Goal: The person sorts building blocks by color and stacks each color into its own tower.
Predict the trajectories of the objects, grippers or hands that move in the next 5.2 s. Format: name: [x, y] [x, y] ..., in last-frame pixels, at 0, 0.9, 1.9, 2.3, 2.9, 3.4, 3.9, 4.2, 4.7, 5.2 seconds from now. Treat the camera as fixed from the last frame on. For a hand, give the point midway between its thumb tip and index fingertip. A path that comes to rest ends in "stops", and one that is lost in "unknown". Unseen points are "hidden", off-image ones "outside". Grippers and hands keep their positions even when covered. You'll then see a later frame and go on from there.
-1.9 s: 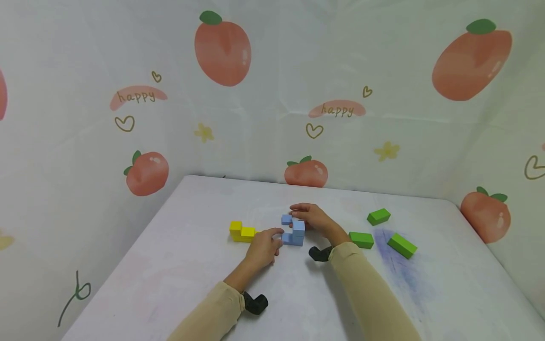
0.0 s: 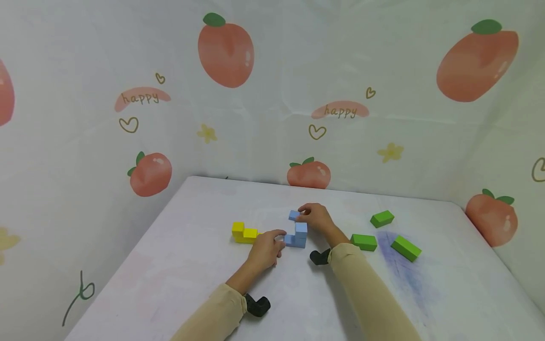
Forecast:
small light blue block: [295, 215] [301, 213] [303, 209] [303, 217] [302, 224] stops
left hand: [284, 241] [284, 241] [284, 240] [284, 241] [284, 241] [284, 241] [283, 240] [282, 242] [288, 256] [308, 259]
right hand: [295, 216] [302, 214] [304, 211] [305, 219] [305, 225] [304, 225] [307, 224] [312, 230] [319, 247] [335, 256]

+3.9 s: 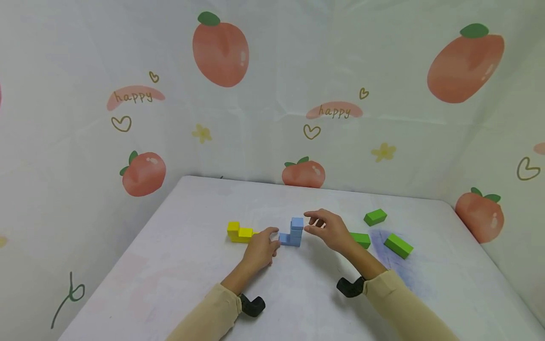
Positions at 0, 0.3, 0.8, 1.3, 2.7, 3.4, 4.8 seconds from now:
left hand: [278, 239] [278, 241] [284, 255] [303, 257] [343, 241] [349, 236] [346, 240]
right hand: [302, 223] [307, 228] [314, 246] [330, 254] [367, 246] [370, 239] [365, 244]

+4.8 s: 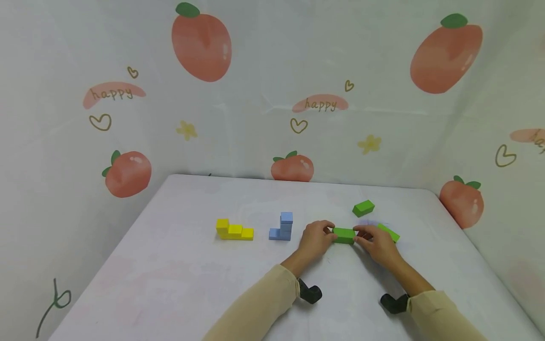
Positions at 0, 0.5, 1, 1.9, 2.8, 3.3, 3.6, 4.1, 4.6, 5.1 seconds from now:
green rectangular block: [389, 232] [389, 232] [389, 232] [389, 232] [382, 234] [377, 232] [368, 227] [357, 223] [353, 227] [353, 227]
right hand: [354, 236] [353, 236] [354, 233] [373, 223] [377, 230] [375, 225] [371, 221] [364, 219] [358, 223] [358, 223]

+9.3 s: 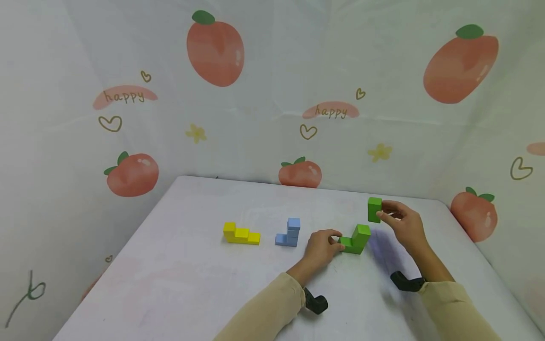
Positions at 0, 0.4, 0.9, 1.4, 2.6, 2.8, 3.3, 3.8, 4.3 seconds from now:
green rectangular block: [375, 209] [373, 214] [369, 219] stops
left hand: [342, 244] [342, 244] [342, 244] [342, 244] [342, 243] [341, 242] [344, 247] [339, 259] [308, 256]
right hand: [379, 209] [378, 214] [375, 219] [375, 220] [375, 222] [376, 223] [384, 235] [388, 246] [392, 251]

